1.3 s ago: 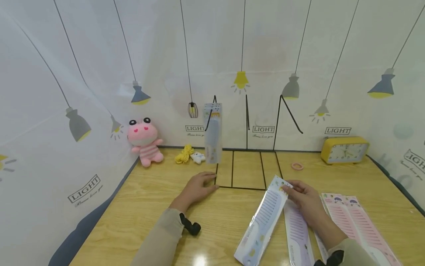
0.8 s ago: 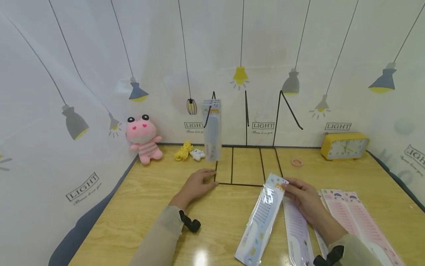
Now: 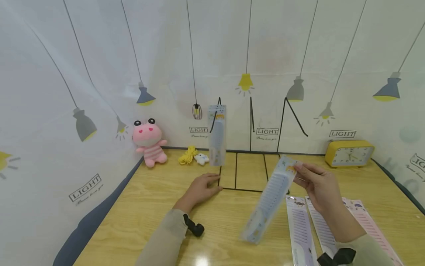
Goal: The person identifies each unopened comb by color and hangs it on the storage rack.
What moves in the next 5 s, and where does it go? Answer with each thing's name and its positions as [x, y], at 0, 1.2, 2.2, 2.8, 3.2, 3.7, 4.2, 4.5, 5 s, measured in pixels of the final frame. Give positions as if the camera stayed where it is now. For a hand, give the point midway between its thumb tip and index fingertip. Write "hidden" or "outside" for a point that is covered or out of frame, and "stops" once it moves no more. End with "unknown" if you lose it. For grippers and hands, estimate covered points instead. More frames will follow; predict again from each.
packaged blue comb: [270, 199] [249, 174] [227, 155] [226, 157] [222, 148] [219, 143] stops
right hand: [293, 164] [238, 148] [214, 134] [216, 130] [217, 124] [219, 119] [220, 118] [221, 119] [226, 127]

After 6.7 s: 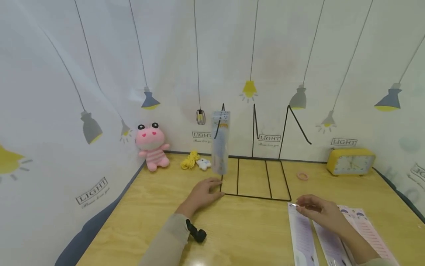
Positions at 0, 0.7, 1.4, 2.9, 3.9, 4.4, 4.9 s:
packaged purple comb: [303, 238] [303, 238] [306, 234] [310, 231] [315, 224] [314, 209] [294, 188]
right hand: [293, 200] [294, 204] [295, 207] [303, 196] [307, 179] [296, 166] [285, 157]

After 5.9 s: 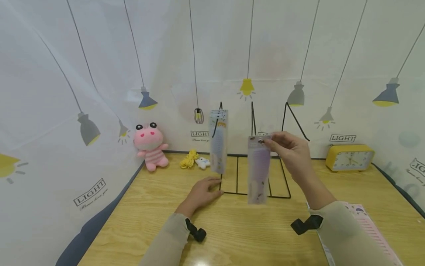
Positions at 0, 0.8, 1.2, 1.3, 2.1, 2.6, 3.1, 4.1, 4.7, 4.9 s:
packaged purple comb: [258, 170] [253, 164] [253, 164] [254, 163] [254, 140] [248, 137] stops
packaged purple comb: [326, 249] [326, 249] [326, 249] [326, 249] [326, 249] [326, 249] [326, 249] [326, 249] [326, 249] [337, 233]
right hand: [264, 141] [258, 137] [260, 137] [259, 135] [256, 117] [255, 115] [263, 122] [313, 194] [313, 206] [315, 204]

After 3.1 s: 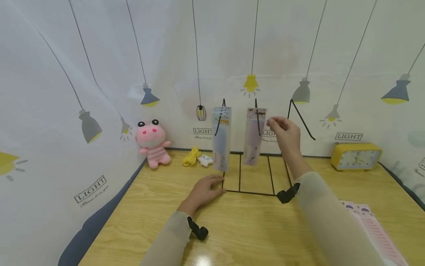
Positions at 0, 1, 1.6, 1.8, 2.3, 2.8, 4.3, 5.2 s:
packaged purple comb: [333, 237] [333, 237] [333, 237] [334, 236] [334, 236] [334, 233] [270, 168] [260, 160]
right hand: [267, 120] [317, 194] [317, 205] [319, 204] [321, 200] [325, 194] [271, 137] [263, 136]

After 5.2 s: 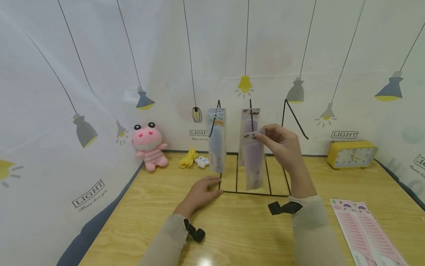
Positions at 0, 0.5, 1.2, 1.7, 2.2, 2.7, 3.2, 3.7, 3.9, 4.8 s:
packaged purple comb: [254, 160] [256, 164] [249, 143] stops
packaged pink comb: [356, 233] [356, 233] [356, 233] [356, 233] [356, 233] [356, 233] [356, 233] [356, 233] [356, 233] [367, 243]
right hand: [256, 136] [256, 133] [255, 118] [255, 115] [259, 119] [267, 135] [288, 154] [330, 184] [333, 194] [333, 201]

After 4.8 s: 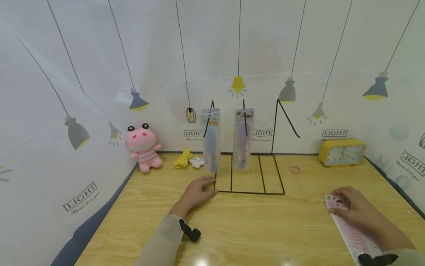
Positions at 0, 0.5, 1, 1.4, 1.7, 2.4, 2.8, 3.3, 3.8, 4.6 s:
packaged pink comb: [351, 233] [351, 232] [353, 232] [352, 226] [352, 220] [324, 192] [304, 169] [293, 165] [290, 158] [276, 139]
right hand: [325, 197] [330, 192] [336, 193] [337, 184] [338, 176] [329, 154] [314, 142] [302, 137] [295, 131] [285, 113]

